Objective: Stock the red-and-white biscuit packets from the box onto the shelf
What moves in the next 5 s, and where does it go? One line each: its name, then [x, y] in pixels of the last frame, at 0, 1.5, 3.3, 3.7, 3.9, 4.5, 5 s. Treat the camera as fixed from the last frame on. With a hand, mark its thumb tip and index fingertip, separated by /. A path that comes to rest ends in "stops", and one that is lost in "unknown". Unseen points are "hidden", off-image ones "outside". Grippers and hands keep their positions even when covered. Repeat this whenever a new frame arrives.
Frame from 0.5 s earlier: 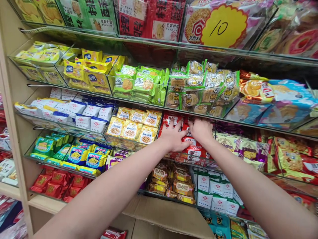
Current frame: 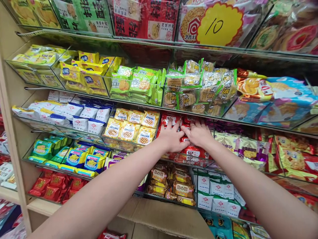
red-and-white biscuit packet: [112, 236] [112, 236] [112, 236] outside outside outside [186, 135]
left hand: [192, 143]/[186, 131] [186, 142]/[179, 126] outside/[125, 236] unknown
right hand: [183, 127]/[191, 124] [189, 147]/[193, 137] unknown

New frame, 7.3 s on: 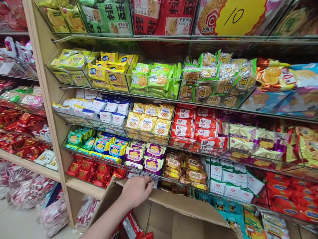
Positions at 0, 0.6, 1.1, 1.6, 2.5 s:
left hand: [153, 181]/[150, 185] [153, 182]/[150, 186] [158, 173]/[163, 172] [197, 143]/[193, 125] [207, 143]/[204, 128]

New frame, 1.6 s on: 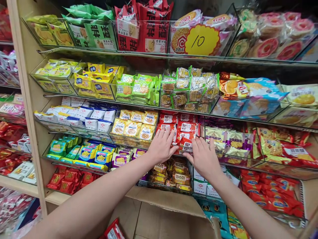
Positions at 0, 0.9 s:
left hand: [179, 147]/[175, 131] [186, 146]/[184, 133]
right hand: [184, 154]/[192, 140] [183, 147]/[188, 133]

